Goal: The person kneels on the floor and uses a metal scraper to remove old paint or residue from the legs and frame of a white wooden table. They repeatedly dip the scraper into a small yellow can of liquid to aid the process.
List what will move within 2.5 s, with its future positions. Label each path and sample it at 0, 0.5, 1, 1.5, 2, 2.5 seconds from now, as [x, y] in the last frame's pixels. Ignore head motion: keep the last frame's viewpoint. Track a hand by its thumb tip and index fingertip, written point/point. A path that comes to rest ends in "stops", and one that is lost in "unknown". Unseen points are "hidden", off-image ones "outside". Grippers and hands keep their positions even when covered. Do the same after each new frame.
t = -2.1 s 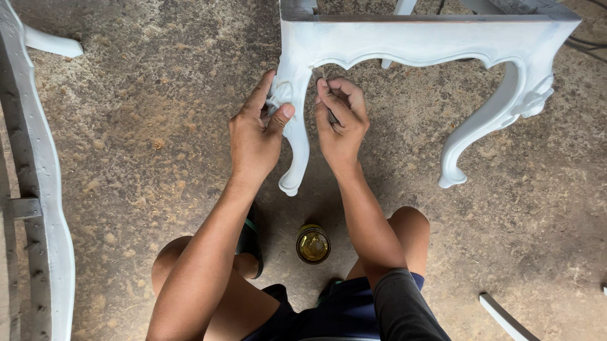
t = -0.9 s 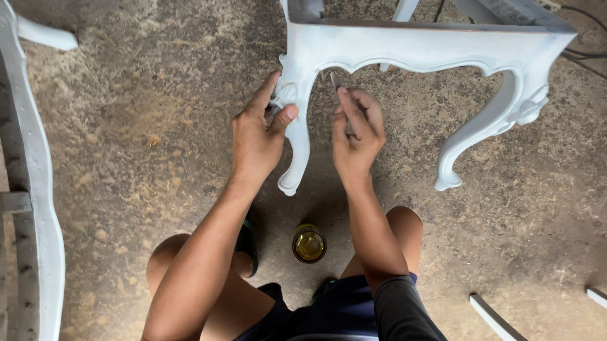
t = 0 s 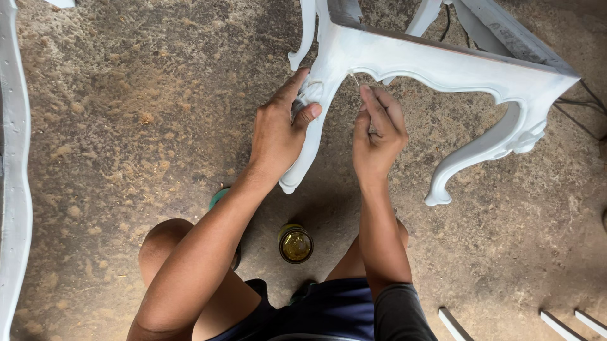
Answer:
white carved wooden table frame: [446, 68] [438, 68] [416, 47] [403, 42] [418, 51] [444, 63]
flat metal scraper: [365, 100] [405, 95] [434, 70] [447, 60] [439, 74] [388, 180]
left hand: [321, 108]/[304, 68] [323, 109]/[306, 67] [328, 108]/[310, 66] [329, 108]/[313, 67] [327, 109]/[312, 68] [329, 94]/[309, 53]
right hand: [364, 110]/[363, 88] [398, 100]/[384, 87] [392, 89]/[375, 76] [403, 84]/[380, 73] [396, 87]/[379, 84] [388, 172]/[389, 161]

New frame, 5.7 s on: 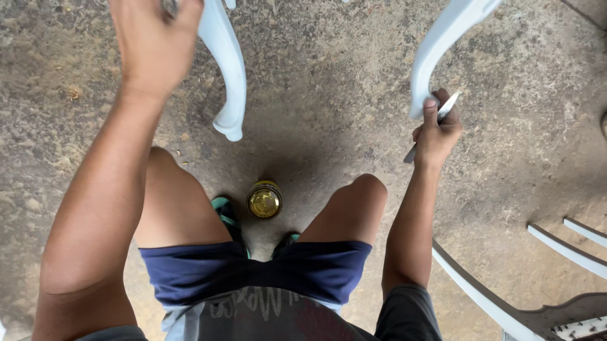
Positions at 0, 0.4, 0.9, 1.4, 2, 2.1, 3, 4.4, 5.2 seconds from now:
white carved wooden table frame: [446, 28] [433, 24] outside outside outside outside outside outside outside
flat metal scraper: [432, 128] [413, 148] [377, 171] [366, 182] [362, 176] [360, 178] [465, 70] [489, 80] [479, 80]
right hand: [432, 101]/[441, 93] [407, 121]/[419, 116] [377, 144]/[387, 141] [362, 158]/[374, 152] [352, 153]/[362, 147] [349, 156]/[359, 150] [459, 77]/[464, 48] [445, 77]/[444, 34] [441, 73]/[443, 29]

